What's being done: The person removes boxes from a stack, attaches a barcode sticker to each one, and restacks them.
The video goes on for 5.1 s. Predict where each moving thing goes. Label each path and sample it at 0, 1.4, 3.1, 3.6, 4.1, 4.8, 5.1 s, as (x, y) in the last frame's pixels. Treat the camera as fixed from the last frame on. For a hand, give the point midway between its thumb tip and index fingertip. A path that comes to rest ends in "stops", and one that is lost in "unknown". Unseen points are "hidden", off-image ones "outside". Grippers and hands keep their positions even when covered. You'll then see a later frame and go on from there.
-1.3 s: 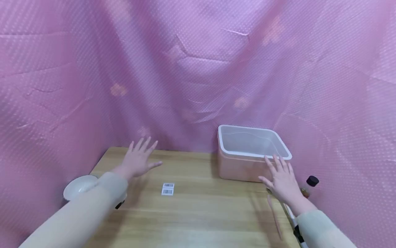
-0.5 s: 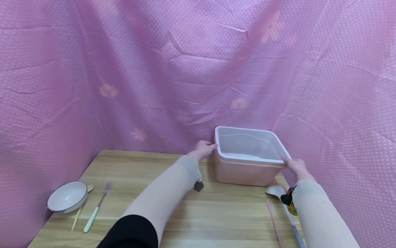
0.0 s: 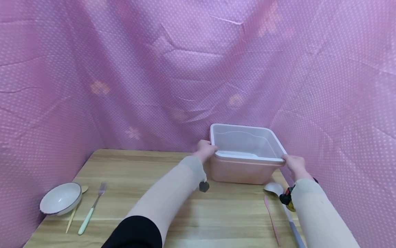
translucent white plastic box: (247, 145) (245, 141) (148, 128) (149, 148) (150, 150) stops
left hand: (213, 150) (208, 140) (102, 123) (107, 143) (110, 145) (128, 175) (144, 188)
right hand: (279, 159) (280, 149) (188, 128) (183, 153) (183, 153) (176, 184) (167, 190)

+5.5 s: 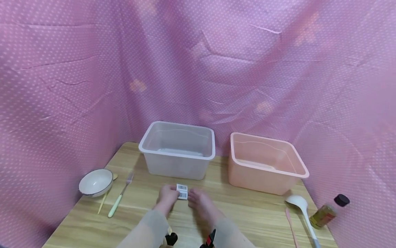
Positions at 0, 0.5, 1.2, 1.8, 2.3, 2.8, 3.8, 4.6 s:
white barcode sticker: (182, 188) (199, 189) (206, 199) (215, 197) (223, 198) (224, 197) (218, 195) (223, 203)
white barcode sticker: (183, 196) (197, 196) (205, 206) (210, 209) (207, 211) stops
pale blue sticker backing paper: (182, 192) (198, 193) (205, 203) (211, 203) (207, 206) stops
left hand: (177, 191) (194, 193) (203, 197) (204, 201) (200, 204) (205, 195) (210, 195) (216, 200)
right hand: (189, 190) (195, 192) (202, 196) (215, 196) (224, 196) (225, 194) (215, 198) (227, 200)

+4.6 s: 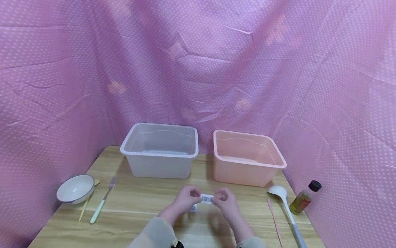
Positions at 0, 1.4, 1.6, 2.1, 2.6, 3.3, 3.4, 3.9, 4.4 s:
white barcode sticker: (207, 199) (249, 171) (248, 171) (248, 173) stops
left hand: (199, 197) (242, 179) (243, 178) (242, 179) (242, 179) (243, 177) (243, 177) (240, 179) (202, 180)
right hand: (210, 196) (248, 178) (248, 177) (247, 178) (246, 178) (246, 179) (245, 179) (245, 182) (221, 198)

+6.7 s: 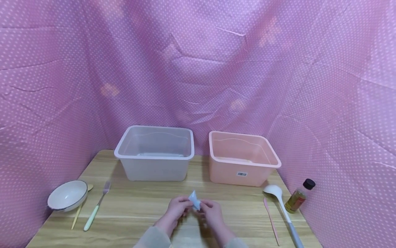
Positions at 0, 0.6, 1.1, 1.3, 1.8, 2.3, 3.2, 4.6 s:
white barcode sticker: (197, 205) (201, 204) (202, 205) (202, 205) (201, 200) (202, 200) (201, 203) (164, 192)
pale blue sticker backing paper: (194, 200) (190, 201) (185, 207) (184, 207) (186, 204) hidden hidden hidden
left hand: (191, 202) (183, 202) (176, 206) (174, 204) (182, 193) (201, 204) (197, 201) (156, 191)
right hand: (196, 202) (202, 203) (204, 204) (204, 205) (204, 200) (201, 199) (201, 201) (167, 192)

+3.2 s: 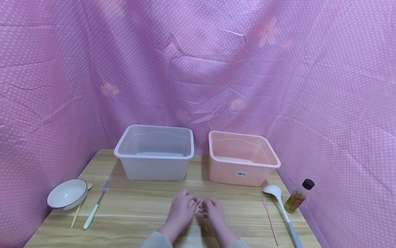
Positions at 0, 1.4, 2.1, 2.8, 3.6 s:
white barcode sticker: (200, 203) (157, 190) (151, 167) (150, 164) (150, 163)
left hand: (196, 202) (155, 191) (150, 173) (149, 169) (150, 169)
right hand: (200, 201) (166, 192) (155, 178) (153, 174) (153, 174)

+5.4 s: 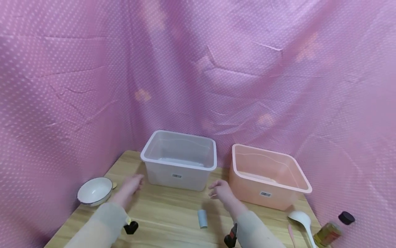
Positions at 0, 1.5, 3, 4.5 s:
translucent white plastic box: (179, 160) (179, 151) (280, 149) (270, 163)
right hand: (208, 188) (218, 160) (325, 159) (310, 183)

